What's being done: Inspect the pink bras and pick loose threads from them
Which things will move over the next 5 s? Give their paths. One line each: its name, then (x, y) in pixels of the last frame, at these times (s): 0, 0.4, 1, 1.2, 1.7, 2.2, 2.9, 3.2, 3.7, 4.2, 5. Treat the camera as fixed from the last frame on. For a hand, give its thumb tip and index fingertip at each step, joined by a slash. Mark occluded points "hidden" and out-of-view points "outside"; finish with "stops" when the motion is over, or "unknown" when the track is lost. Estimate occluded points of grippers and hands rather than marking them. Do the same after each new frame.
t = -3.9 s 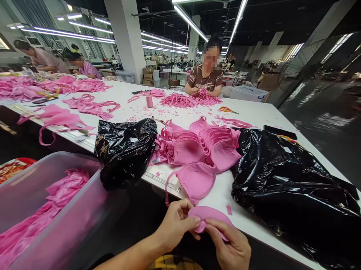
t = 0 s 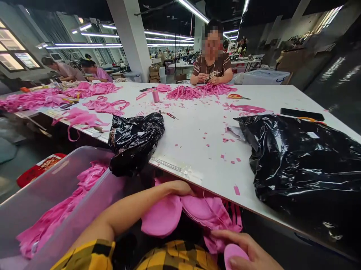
pink oval foam bra pad: (236, 256) (220, 245) (194, 226) (184, 230) (186, 223) (186, 214) (184, 212) (178, 214) (178, 214) (177, 213) (168, 209)
pink bra: hidden (190, 226) (185, 205) stops
stack of pink bras: hidden (193, 226) (190, 213) stops
right hand: (233, 261)/(218, 234) (206, 226)/(200, 215) (199, 213)/(199, 210) (195, 244)/(189, 214) (187, 227)/(185, 225) (188, 217)/(188, 217) (186, 211)/(187, 206) (184, 214)/(183, 214) (184, 216)/(186, 217) (185, 218)/(177, 215) (172, 226)/(159, 214)

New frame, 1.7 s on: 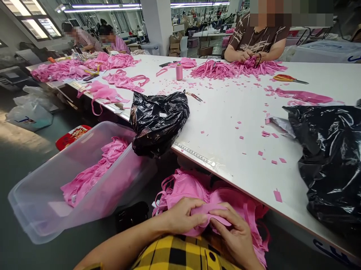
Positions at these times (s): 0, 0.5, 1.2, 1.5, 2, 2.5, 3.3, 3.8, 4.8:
pink oval foam bra pad: (210, 214) (210, 205) (207, 202) (201, 203) (200, 202) (199, 202) (190, 196) (190, 223) (185, 210)
left hand: (210, 222)/(210, 220) (207, 214)/(208, 198) (208, 204)/(204, 201) (204, 204)/(204, 204) (201, 203)/(201, 199) (200, 201)/(200, 197) (194, 182)/(188, 193) (198, 222)/(191, 229) (184, 211)/(192, 209)
right hand: (212, 219)/(209, 216) (212, 209)/(211, 208) (209, 202)/(209, 197) (208, 205)/(207, 205) (207, 206)/(208, 208) (208, 209)/(201, 205) (193, 213)/(182, 200) (196, 228)/(191, 220) (186, 211)/(188, 218)

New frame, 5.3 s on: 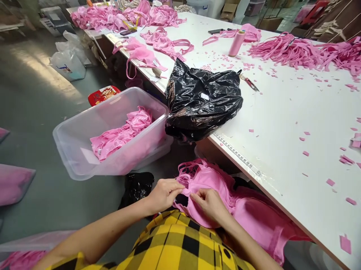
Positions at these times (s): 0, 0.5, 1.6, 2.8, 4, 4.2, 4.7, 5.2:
left hand: (182, 190)/(188, 191) (183, 193)/(188, 193) (196, 204)/(198, 203) (194, 206)/(196, 203) (193, 202)/(201, 204) (189, 194)/(194, 197) (192, 200)/(193, 202) (194, 198)/(200, 199)
right hand: (193, 195)/(198, 205) (189, 201)/(194, 209) (200, 207)/(197, 209) (205, 207)/(203, 217) (196, 184)/(196, 191) (195, 181)/(191, 182) (201, 201)/(198, 204) (200, 194)/(201, 201)

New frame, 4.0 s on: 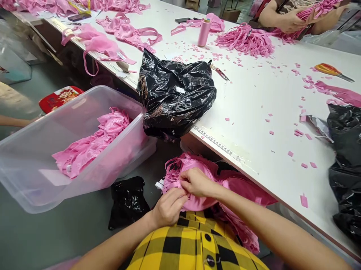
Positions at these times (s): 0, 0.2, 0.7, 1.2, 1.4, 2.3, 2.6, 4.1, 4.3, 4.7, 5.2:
left hand: (183, 203)/(191, 203) (179, 195)/(184, 196) (182, 200)/(183, 202) (185, 196)/(190, 196) (180, 199)/(189, 198) (188, 188)/(190, 186) (189, 190)/(188, 188) (189, 196)/(187, 194) (190, 197)/(188, 195) (188, 197)/(188, 196) (186, 203)/(190, 201)
right hand: (184, 183)/(185, 189) (183, 180)/(179, 182) (192, 197)/(190, 201) (189, 192)/(191, 198) (187, 193)/(190, 200) (193, 192)/(192, 194) (189, 190)/(190, 189) (194, 196)/(193, 200) (193, 196)/(194, 200) (190, 197)/(189, 202) (190, 199)/(190, 206)

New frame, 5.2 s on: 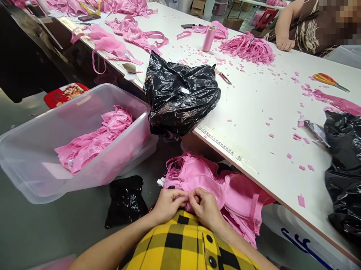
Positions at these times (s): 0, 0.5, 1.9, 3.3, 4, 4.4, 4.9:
pink bra: (220, 191) (220, 193) (220, 190) (226, 190) (221, 193) (218, 196) (220, 203)
left hand: (188, 200)/(192, 199) (185, 199)/(188, 198) (183, 186)/(185, 187) (192, 197)/(188, 194) (194, 197)/(196, 188) (189, 195)/(192, 185) (192, 201)/(196, 194)
right hand: (191, 197)/(191, 203) (194, 196)/(194, 202) (192, 184)/(190, 188) (193, 193)/(192, 201) (204, 189)/(201, 194) (205, 183)/(209, 188) (204, 185)/(215, 190)

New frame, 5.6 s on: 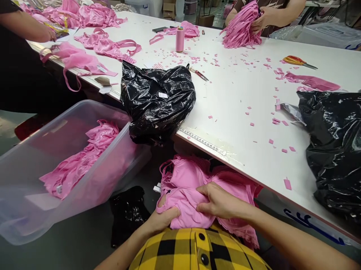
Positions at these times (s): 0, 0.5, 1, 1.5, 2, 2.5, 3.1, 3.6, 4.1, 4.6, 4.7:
pink bra: (210, 205) (207, 199) (203, 196) (203, 199) (204, 205) (206, 199) (206, 202) (211, 201) (211, 193) (214, 197) (214, 199)
left hand: (180, 212)/(185, 206) (183, 196)/(178, 192) (178, 194)/(182, 194) (173, 197)/(176, 197) (178, 201)/(176, 209) (182, 195)/(182, 199) (179, 194)/(184, 194) (185, 192)/(183, 186) (178, 185)/(177, 185) (182, 187)/(178, 185) (186, 191)/(183, 187)
right hand: (202, 208)/(211, 204) (193, 193)/(204, 200) (193, 195)/(195, 194) (195, 188)/(191, 189) (188, 193)/(185, 193) (192, 184)/(187, 186) (186, 180)/(200, 191) (184, 176)/(200, 187) (210, 197)/(216, 206) (209, 187)/(214, 195) (206, 188)/(211, 195)

